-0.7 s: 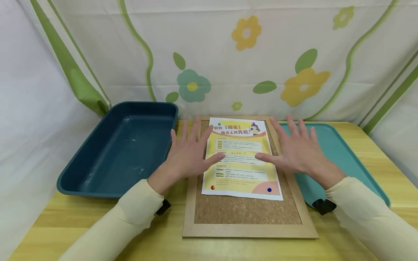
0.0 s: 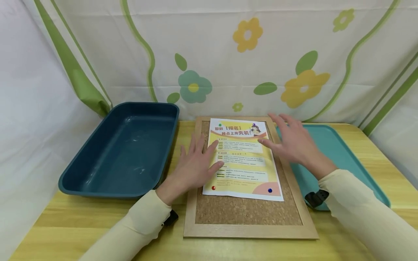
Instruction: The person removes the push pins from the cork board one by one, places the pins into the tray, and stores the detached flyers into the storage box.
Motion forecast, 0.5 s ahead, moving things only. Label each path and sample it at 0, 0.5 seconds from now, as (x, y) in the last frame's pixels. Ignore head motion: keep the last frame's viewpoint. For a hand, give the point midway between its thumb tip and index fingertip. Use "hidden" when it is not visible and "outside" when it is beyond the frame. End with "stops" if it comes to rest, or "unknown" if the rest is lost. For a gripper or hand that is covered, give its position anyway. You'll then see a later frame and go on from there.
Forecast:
right hand: (265, 125) (250, 118)

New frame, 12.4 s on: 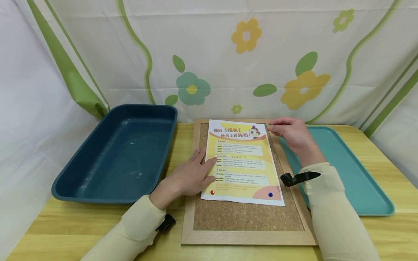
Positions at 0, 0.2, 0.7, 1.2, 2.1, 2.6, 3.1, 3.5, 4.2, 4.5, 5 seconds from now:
right hand: (268, 125) (273, 124) (283, 120) (288, 121) (291, 132) (292, 134) (291, 135) (291, 134) (289, 131) (292, 129) (293, 129)

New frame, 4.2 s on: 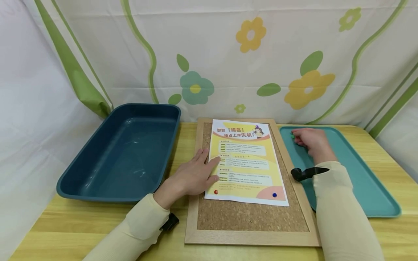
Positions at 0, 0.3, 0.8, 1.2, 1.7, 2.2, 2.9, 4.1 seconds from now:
right hand: (293, 131) (296, 129) (297, 129) (293, 126) (275, 120) (264, 123) (259, 127) (257, 127)

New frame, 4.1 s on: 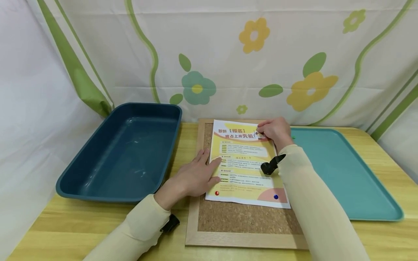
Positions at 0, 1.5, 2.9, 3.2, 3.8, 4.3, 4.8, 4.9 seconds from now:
right hand: (258, 128) (262, 126) (269, 123) (270, 123) (277, 121) (285, 122) (295, 124) (297, 125)

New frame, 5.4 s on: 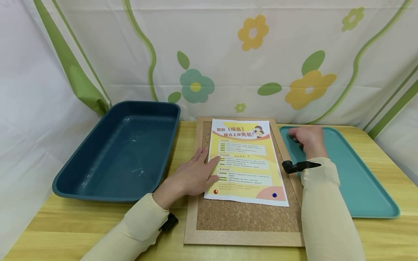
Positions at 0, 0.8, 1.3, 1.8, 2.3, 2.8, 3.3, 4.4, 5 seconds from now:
right hand: (292, 132) (292, 135) (292, 134) (286, 126) (272, 123) (253, 123) (238, 138) (221, 178) (218, 193)

